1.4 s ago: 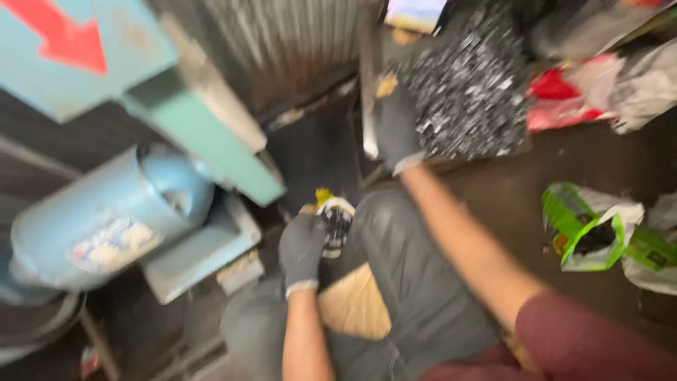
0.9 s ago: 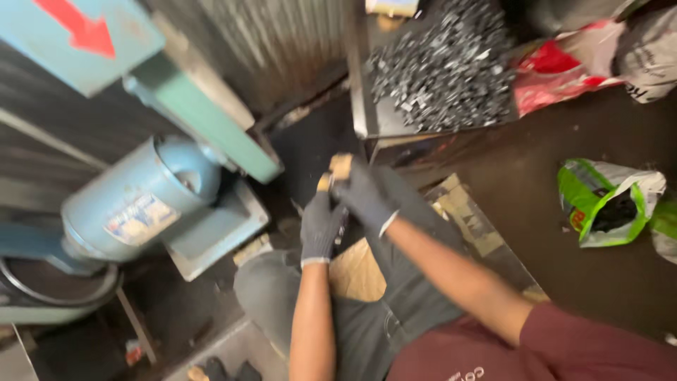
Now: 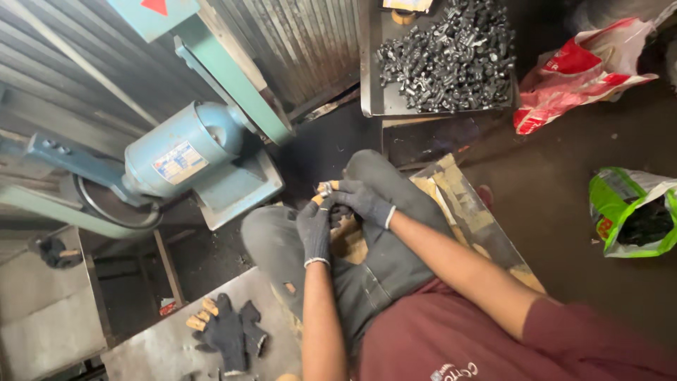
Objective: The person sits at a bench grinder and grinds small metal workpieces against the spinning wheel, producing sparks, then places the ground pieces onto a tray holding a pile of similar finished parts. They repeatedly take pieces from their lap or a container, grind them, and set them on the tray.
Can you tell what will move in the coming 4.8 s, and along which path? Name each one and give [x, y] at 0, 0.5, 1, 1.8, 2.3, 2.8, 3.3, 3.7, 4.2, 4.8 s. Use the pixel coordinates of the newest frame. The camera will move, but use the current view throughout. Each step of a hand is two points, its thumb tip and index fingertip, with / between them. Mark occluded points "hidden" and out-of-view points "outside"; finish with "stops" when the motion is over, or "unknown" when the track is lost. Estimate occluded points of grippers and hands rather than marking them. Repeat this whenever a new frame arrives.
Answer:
small shiny metal workpiece: [325, 193] [333, 185] [306, 171] [312, 174] [313, 153] [318, 166] [302, 163] [314, 157] [310, 167] [307, 162]
left hand: [331, 198]/[333, 199] [336, 194]/[340, 191] [310, 174]/[310, 174] [314, 183]/[315, 190] [314, 165]/[313, 173] [311, 169]/[305, 164] [302, 169]/[307, 173] [307, 159]/[310, 162] [303, 170]/[297, 160] [304, 164]/[309, 166]
right hand: [339, 194]/[330, 188] [334, 189]/[329, 183] [313, 175]/[311, 172] [318, 172]/[317, 174] [318, 145]/[317, 147] [319, 165]/[319, 157] [311, 164]/[314, 163] [323, 159]/[322, 154] [317, 171]/[313, 171] [312, 164]/[311, 161]

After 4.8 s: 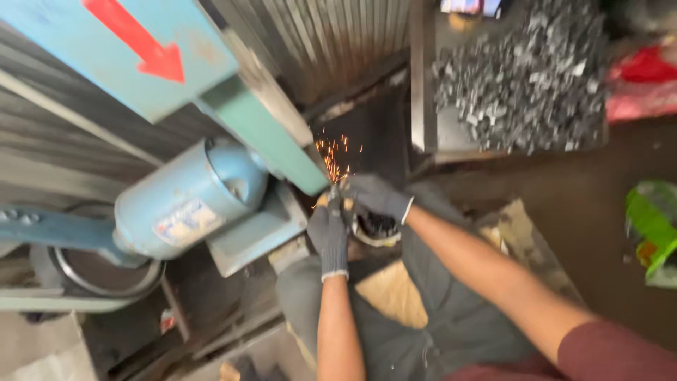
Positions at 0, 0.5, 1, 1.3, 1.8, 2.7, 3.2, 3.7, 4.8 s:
small shiny metal workpiece: hidden hidden hidden hidden [367, 205] [336, 193] [340, 182] [349, 195] [343, 203]
left hand: [335, 198]/[338, 197] [337, 198]/[336, 198] [368, 214]/[364, 210] [374, 204]/[371, 202] [369, 216]/[366, 204] [336, 199]/[340, 203] [342, 196]/[343, 204] [343, 211]/[338, 203] [338, 212]/[330, 199]
right hand: [340, 194]/[338, 187] [355, 179]/[351, 180] [432, 120]/[427, 112] [434, 125]/[429, 115] [377, 195]/[370, 178] [337, 195]/[335, 195] [358, 228]/[355, 225] [348, 197]/[348, 191] [349, 212]/[340, 207]

